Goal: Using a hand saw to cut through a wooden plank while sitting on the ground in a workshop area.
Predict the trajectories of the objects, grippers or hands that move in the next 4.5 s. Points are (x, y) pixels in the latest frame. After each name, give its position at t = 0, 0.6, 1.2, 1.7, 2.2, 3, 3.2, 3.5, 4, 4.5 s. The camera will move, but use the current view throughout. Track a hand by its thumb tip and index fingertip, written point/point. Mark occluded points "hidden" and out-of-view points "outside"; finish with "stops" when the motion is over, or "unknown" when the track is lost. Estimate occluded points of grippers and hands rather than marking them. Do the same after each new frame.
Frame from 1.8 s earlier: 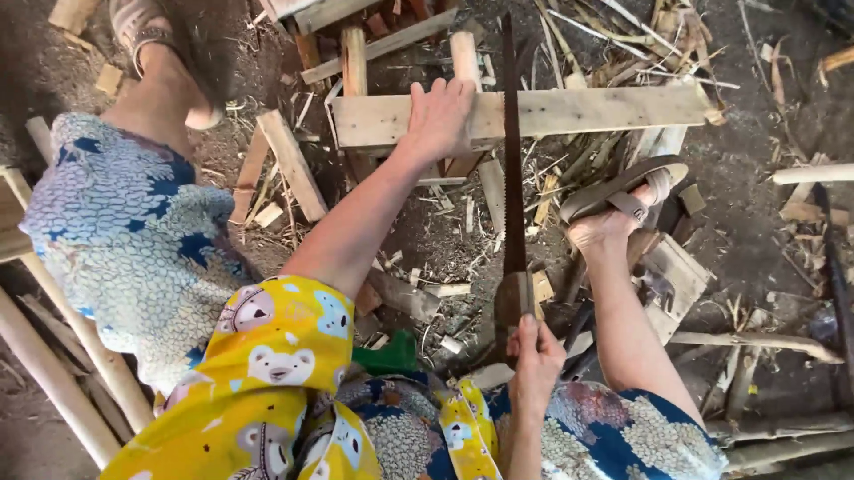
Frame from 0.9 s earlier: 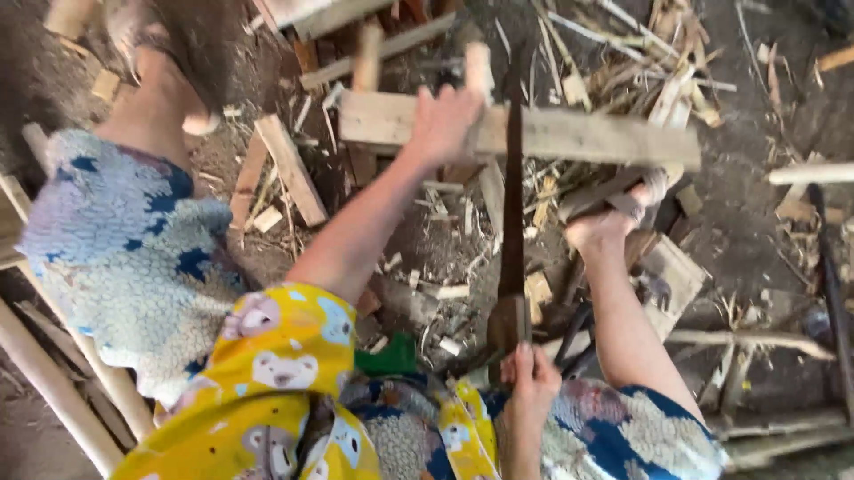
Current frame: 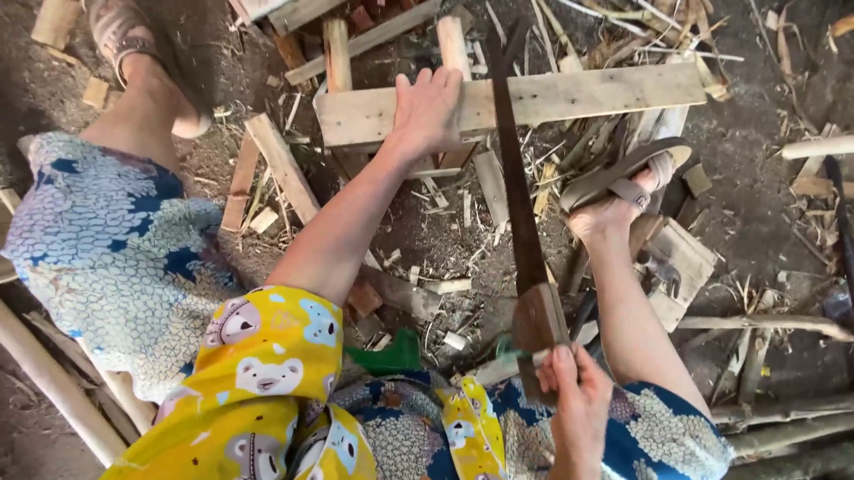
hand saw with wooden handle: (526, 240) (507, 156) (506, 243) (501, 238) (527, 237) (505, 136) stops
long wooden plank on a stool frame: (515, 103) (517, 116) (513, 124) (511, 120) (514, 110) (515, 106) (514, 106) (514, 103) (516, 103) (519, 112)
left hand: (444, 128)/(452, 97) (447, 137)/(456, 105) (483, 150)/(460, 92) (455, 134)/(461, 102) (446, 125)/(454, 102) (443, 129)/(455, 96) (448, 131)/(455, 92) (457, 135)/(455, 90) stops
right hand: (558, 349)/(545, 361) (519, 260)/(508, 281) (522, 334)/(511, 345) (511, 333)/(501, 343) (555, 352)/(550, 347) (537, 247)/(518, 249) (518, 240)/(504, 252) (516, 229)/(514, 243) (520, 226)/(529, 203) (509, 236)/(521, 213)

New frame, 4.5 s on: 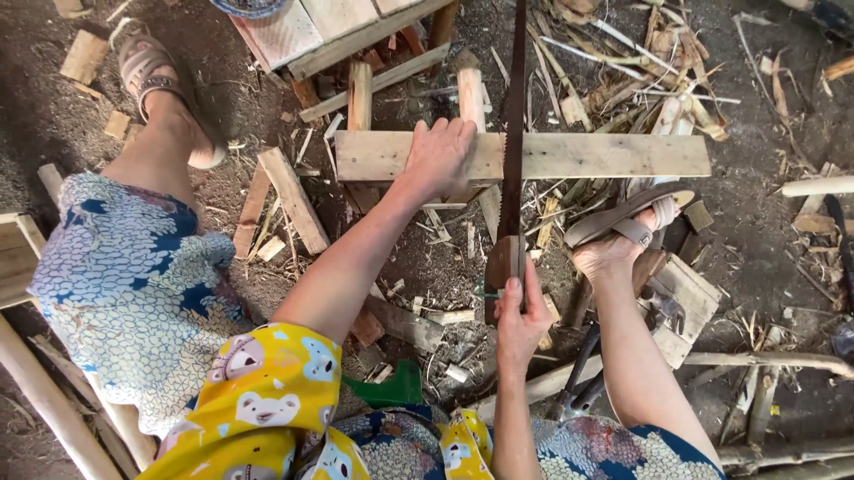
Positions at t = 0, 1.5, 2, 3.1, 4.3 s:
hand saw with wooden handle: (511, 187) (513, 279) (526, 293) (516, 200) (511, 189)
right hand: (516, 279)/(528, 256) (522, 383)/(539, 352) (549, 408)/(564, 371) (523, 297)/(534, 270) (518, 284)/(531, 259)

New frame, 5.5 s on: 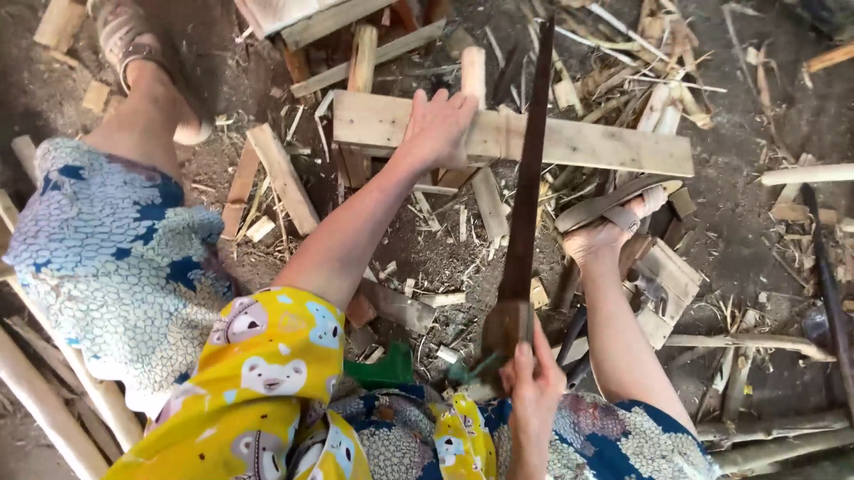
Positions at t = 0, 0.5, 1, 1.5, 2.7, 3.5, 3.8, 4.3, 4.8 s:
hand saw with wooden handle: (520, 240) (509, 180) (509, 159) (511, 171) (522, 279) (469, 218) stops
left hand: (467, 158)/(468, 116) (453, 151)/(467, 117) (452, 148)/(467, 115) (459, 154)/(476, 119) (465, 160)/(478, 120) (465, 151)/(474, 113) (464, 145)/(473, 109) (461, 148)/(471, 107) (456, 138)/(472, 112)
right hand: (520, 339)/(530, 311) (514, 271)/(522, 249) (515, 244)/(522, 223) (509, 259)/(517, 237) (499, 333)/(490, 327) (602, 173)/(600, 174) (607, 172)/(591, 165) (609, 170)/(589, 162) (654, 139)/(673, 134)

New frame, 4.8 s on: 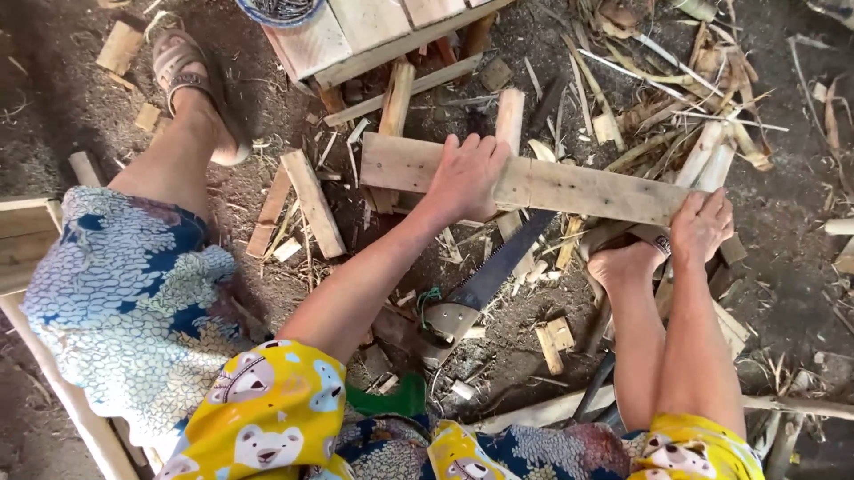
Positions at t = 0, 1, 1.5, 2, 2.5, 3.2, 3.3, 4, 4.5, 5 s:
hand saw with wooden handle: (486, 279) (475, 298) (472, 302) (559, 451) (604, 437) outside outside (570, 317) (576, 339) (571, 337)
long wooden plank on a stool frame: (536, 184) (549, 183) (552, 189) (557, 193) (547, 188) (549, 194) (546, 198) (544, 195) (547, 193) (551, 197)
left hand: (480, 189)/(498, 164) (493, 195)/(509, 157) (499, 211)/(513, 158) (531, 163)/(508, 167) (508, 160)/(499, 168) (503, 158)/(493, 175) (500, 164)/(491, 183) (504, 162)/(494, 182) (510, 159)/(497, 176) (512, 159)/(500, 183)
right hand: (699, 195)/(721, 190) (412, 340)/(436, 332) (417, 356)/(431, 340) (580, 449)/(574, 454) (651, 250)/(647, 229) outside outside (630, 384)/(610, 376) (582, 404)/(611, 387) (530, 365)/(557, 373)

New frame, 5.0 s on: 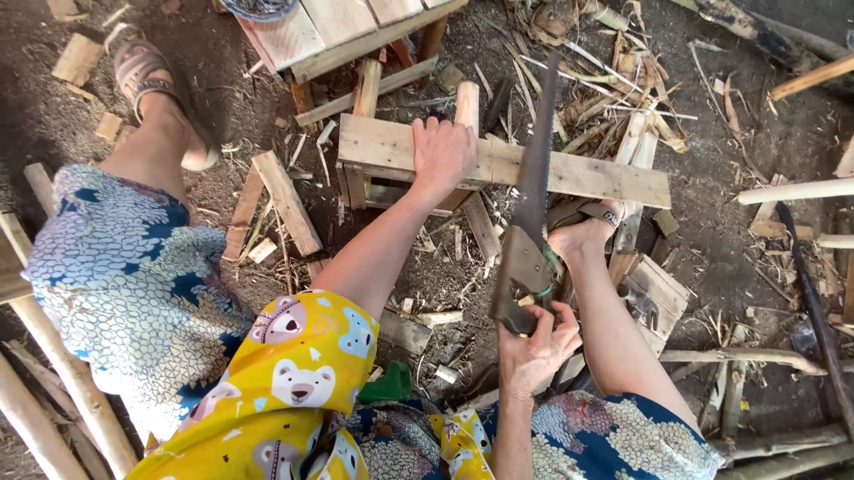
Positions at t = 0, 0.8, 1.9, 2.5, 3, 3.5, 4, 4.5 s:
hand saw with wooden handle: (531, 207) (504, 181) (505, 198) (503, 224) (507, 237) (505, 226) (505, 164) (499, 153)
left hand: (468, 133)/(460, 156) (471, 128)/(456, 143) (469, 124)/(461, 148) (464, 128)/(458, 145) (461, 120)/(455, 136) (464, 121)/(454, 132) (467, 115)/(461, 134) (466, 113)/(458, 135)
right hand: (502, 310)/(527, 311) (512, 264)/(501, 285) (513, 275)/(516, 273) (585, 185)/(574, 184) (584, 193)/(570, 185) (594, 192)/(572, 180) (596, 195)/(586, 174) (524, 204)/(519, 227)

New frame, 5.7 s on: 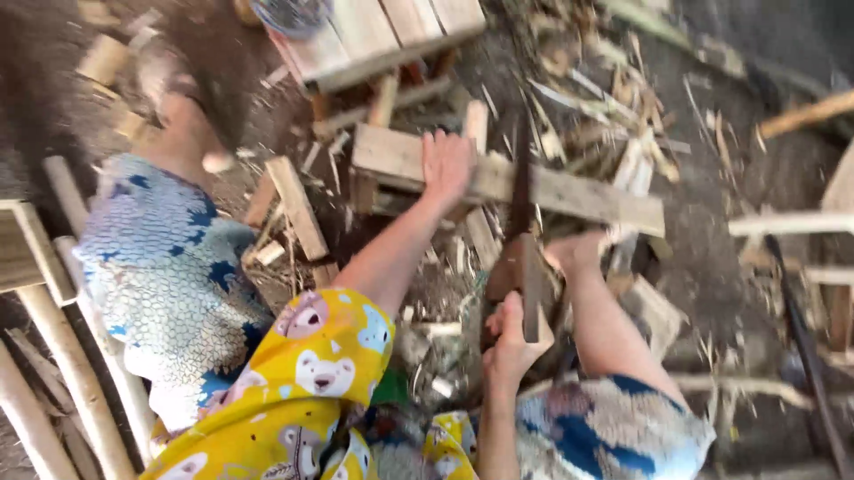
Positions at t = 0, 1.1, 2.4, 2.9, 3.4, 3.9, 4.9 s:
hand saw with wooden handle: (520, 220) (507, 180) (515, 183) (514, 185) (513, 196) (504, 197) (502, 214)
long wooden plank on a stool frame: (510, 183) (514, 162) (522, 163) (521, 165) (519, 171) (518, 170) (515, 177)
left hand: (470, 137)/(461, 148) (361, 142)/(337, 120) (351, 132)/(352, 113) (351, 133)/(351, 110) (348, 139)/(356, 107) (355, 138)/(364, 113) (479, 149)/(466, 155)
right hand: (592, 223)/(576, 209) (607, 208)/(581, 190) (612, 199)/(586, 191) (611, 201)/(585, 192) (604, 202)/(580, 193) (584, 207)/(580, 199) (618, 218)/(583, 207)

